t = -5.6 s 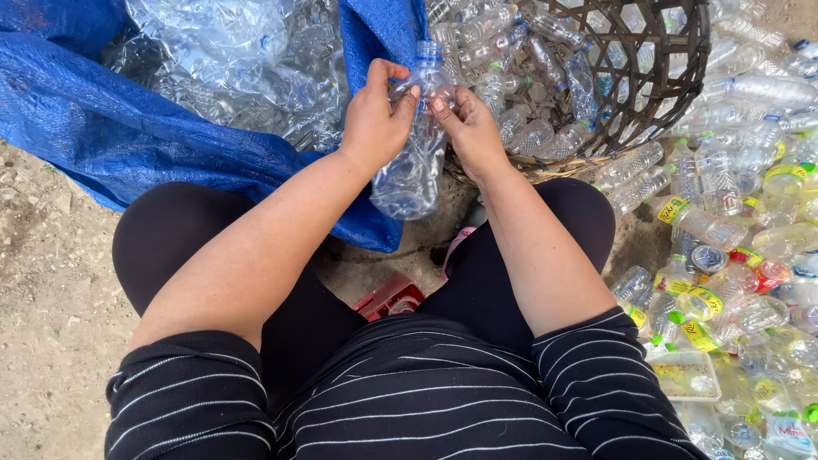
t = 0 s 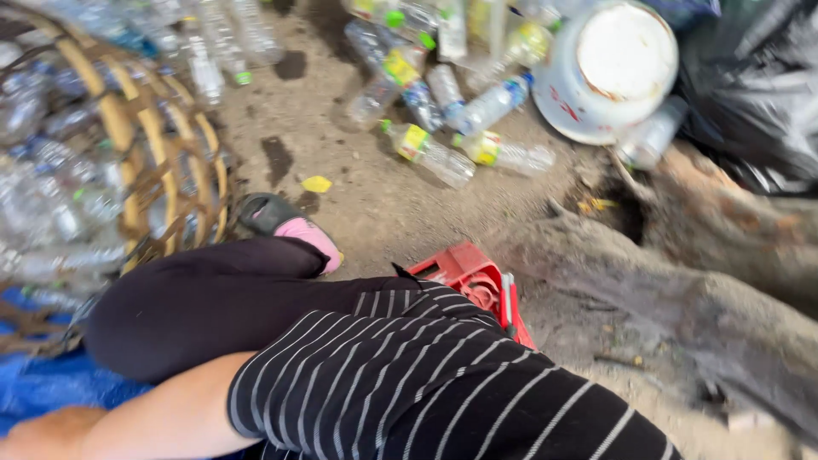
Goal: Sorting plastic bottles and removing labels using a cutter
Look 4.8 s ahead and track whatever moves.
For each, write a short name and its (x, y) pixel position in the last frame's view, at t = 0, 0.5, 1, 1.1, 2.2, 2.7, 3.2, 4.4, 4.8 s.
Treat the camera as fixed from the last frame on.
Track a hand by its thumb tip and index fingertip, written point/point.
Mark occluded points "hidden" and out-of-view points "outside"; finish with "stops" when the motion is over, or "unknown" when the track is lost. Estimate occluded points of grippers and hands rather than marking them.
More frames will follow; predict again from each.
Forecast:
woven bamboo basket: (96, 179) (96, 179) (96, 179) (96, 179) (96, 179) (96, 179) (96, 179) (82, 216) (88, 218)
red utility cutter: (507, 304) (507, 304) (507, 304) (507, 304) (507, 304) (507, 304) (507, 304) (537, 318) (542, 315)

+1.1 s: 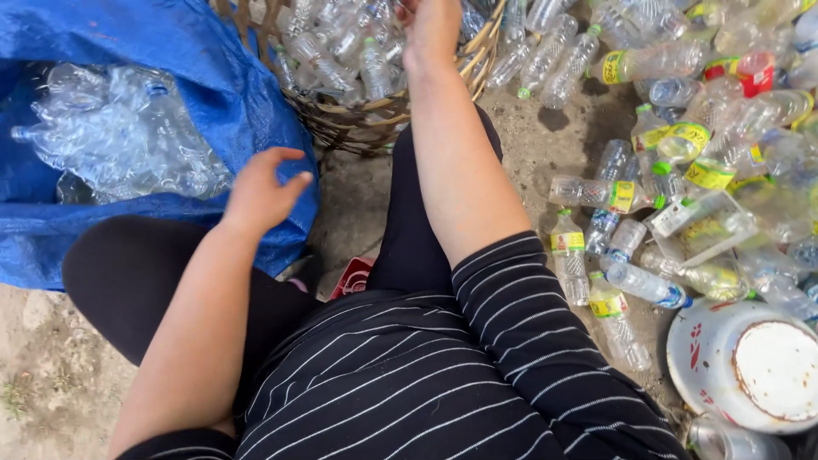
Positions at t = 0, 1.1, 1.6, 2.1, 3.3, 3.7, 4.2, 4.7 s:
woven bamboo basket: (358, 64) (358, 64) (358, 64) (358, 64) (447, 108) (441, 112) (441, 105) (467, 62)
red utility cutter: outside outside outside outside outside outside outside (587, 449)
left hand: (305, 181)/(296, 159) (355, 78)/(344, 58) (375, 138)/(373, 119) (427, 150)/(432, 137) (415, 151)/(417, 141) (436, 179)/(446, 161) (445, 155)/(453, 142) (471, 164)/(477, 149)

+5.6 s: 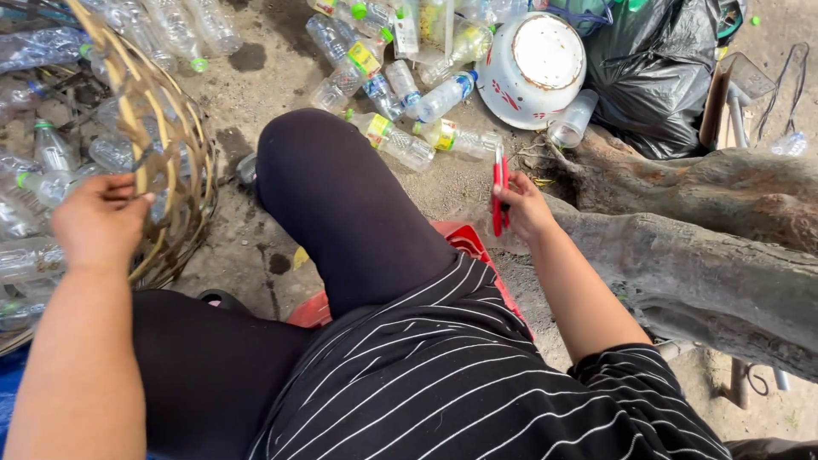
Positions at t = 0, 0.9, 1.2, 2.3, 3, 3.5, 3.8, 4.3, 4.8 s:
woven bamboo basket: (89, 172) (131, 186) (142, 188) (109, 172) (80, 166) (44, 192) (66, 172) (75, 167) (24, 147)
red utility cutter: (500, 192) (484, 257) (479, 252) (479, 252) (494, 240) (475, 180) (452, 155) (433, 150) (395, 136)
clear bottle with yellow label: (394, 141) (394, 141) (394, 141) (394, 141) (394, 141) (394, 141) (394, 141) (394, 141) (379, 133)
left hand: (145, 200)/(129, 183) (136, 223)/(122, 213) (128, 224)/(114, 211) (152, 237)/(127, 202) (158, 231)/(137, 220) (190, 193)/(171, 185) (180, 186)/(153, 168) (142, 162)/(103, 130) (181, 181)/(156, 153)
right hand: (500, 189)/(501, 177) (490, 268)/(490, 260) (545, 229)/(520, 232) (501, 226)/(509, 235) (488, 256)/(497, 251) (481, 188)/(479, 168) (458, 164)/(449, 144) (424, 158)/(430, 149) (394, 162)/(407, 141)

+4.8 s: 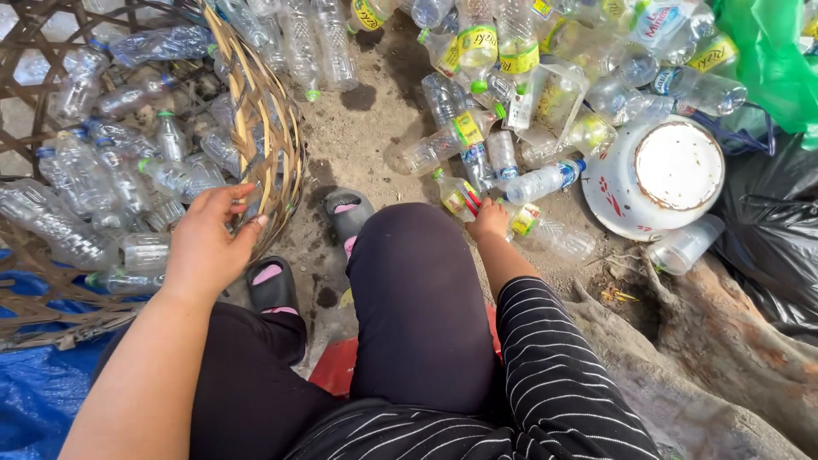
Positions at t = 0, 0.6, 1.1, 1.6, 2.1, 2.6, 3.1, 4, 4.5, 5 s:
red utility cutter: (474, 204) (546, 142) (351, 180) (393, 158) (408, 159) (497, 167) (606, 272) (630, 145) (399, 175) (354, 156)
clear bottle with yellow label: (460, 198) (511, 104) (287, 158) (311, 188) (328, 191) (312, 230) (388, 180) (425, 167) (342, 146) (306, 131)
yellow-green bottle label: (459, 198) (512, 89) (284, 140) (327, 181) (330, 186) (334, 206) (398, 139) (432, 120) (341, 110) (301, 90)
green bottle cap: (438, 174) outside (254, 33) (384, 152) (416, 142) (455, 130) (605, 248) hidden hidden hidden
left hand: (263, 224)/(251, 193) (334, 204)/(326, 164) (312, 220)/(285, 170) (295, 233)/(267, 176) (304, 244)/(281, 182) (292, 270)/(317, 218) (379, 207)/(400, 181) (419, 184)/(427, 162) (351, 168)/(328, 135) (316, 138)/(284, 114)
right hand: (464, 227)/(484, 210) (492, 149)/(526, 125) (339, 169)/(335, 154) (373, 136)/(381, 141) (382, 151)/(390, 148) (465, 159)/(465, 124) (620, 246)/(605, 247) (643, 126)/(627, 121) (402, 183)/(411, 127) (364, 163)/(371, 108)

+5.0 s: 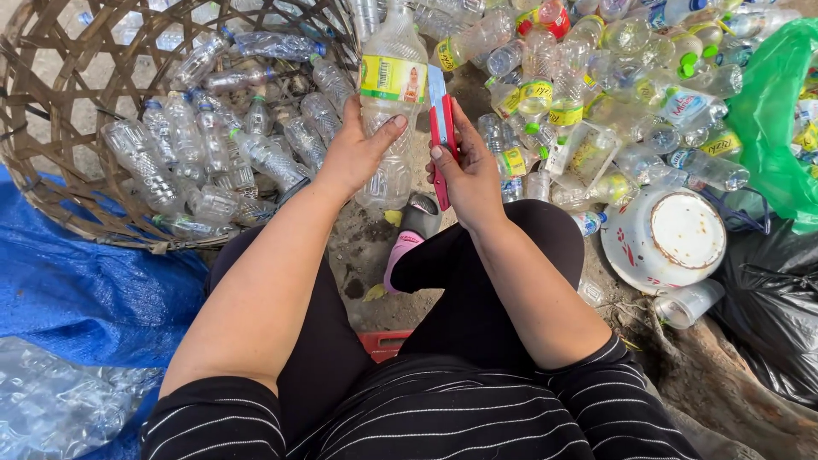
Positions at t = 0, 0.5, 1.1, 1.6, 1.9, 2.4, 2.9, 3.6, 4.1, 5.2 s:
red utility cutter: (441, 134) (423, 161) (477, 132) (520, 126) (536, 120) (524, 129) (559, 134) (520, 132) (462, 145) (413, 132)
clear bottle with yellow label: (390, 112) (370, 97) (421, 147) (391, 193) (370, 186) (348, 134) (304, 90) (305, 111) (238, 89) (238, 89)
yellow-green bottle label: (392, 79) (368, 63) (433, 118) (445, 151) (458, 139) (444, 120) (508, 163) (476, 170) (426, 185) (419, 176)
left hand: (407, 116)/(375, 94) (374, 106)/(350, 89) (423, 152)/(415, 139) (399, 193)/(413, 173) (388, 197)/(368, 168) (374, 147)/(332, 123) (325, 88)/(285, 76) (328, 115)/(292, 87) (417, 174)/(407, 167) (416, 164)/(408, 161)
right hand: (437, 148)/(456, 103) (424, 180)/(432, 136) (455, 132)/(477, 129) (495, 126)/(519, 124) (509, 128)/(532, 119) (504, 131)/(528, 114) (533, 140)/(547, 134) (493, 146)/(508, 129) (442, 154)/(458, 146) (439, 134)/(440, 127)

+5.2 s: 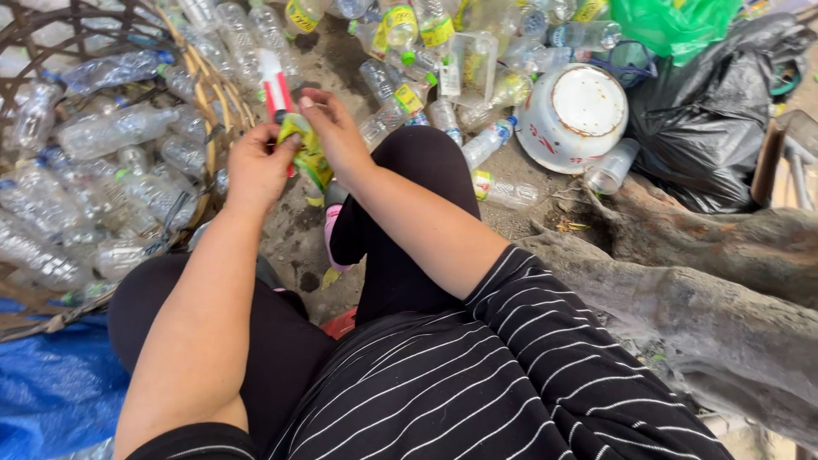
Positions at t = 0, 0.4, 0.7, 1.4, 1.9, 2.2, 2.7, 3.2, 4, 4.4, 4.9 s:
red utility cutter: (279, 109) (240, 101) (257, 97) (279, 90) (244, 133) (255, 109) (280, 111) (331, 106) (265, 111) (238, 130) (263, 116)
yellow-green bottle label: (307, 151) (284, 130) (304, 138) (628, 47) outside hidden hidden hidden hidden hidden hidden
left hand: (298, 140)/(288, 141) (269, 122)/(259, 127) (290, 133)/(274, 131) (289, 135)/(287, 124) (253, 175)/(251, 167) (268, 154)/(263, 145) (285, 151)/(282, 134) (329, 158)/(314, 149) (266, 154)/(249, 146) (238, 169)/(224, 156) (265, 155)/(248, 144)
right hand: (304, 101)/(306, 93) (291, 163)/(299, 124) (318, 140)/(316, 118) (614, 68)/(616, 58) (670, 28)/outside (580, 84)/(588, 72) (524, 216)/(522, 211) (419, 109)/(418, 83) (579, 156)/(583, 154) (610, 170)/(615, 167) (632, 182)/(644, 185)

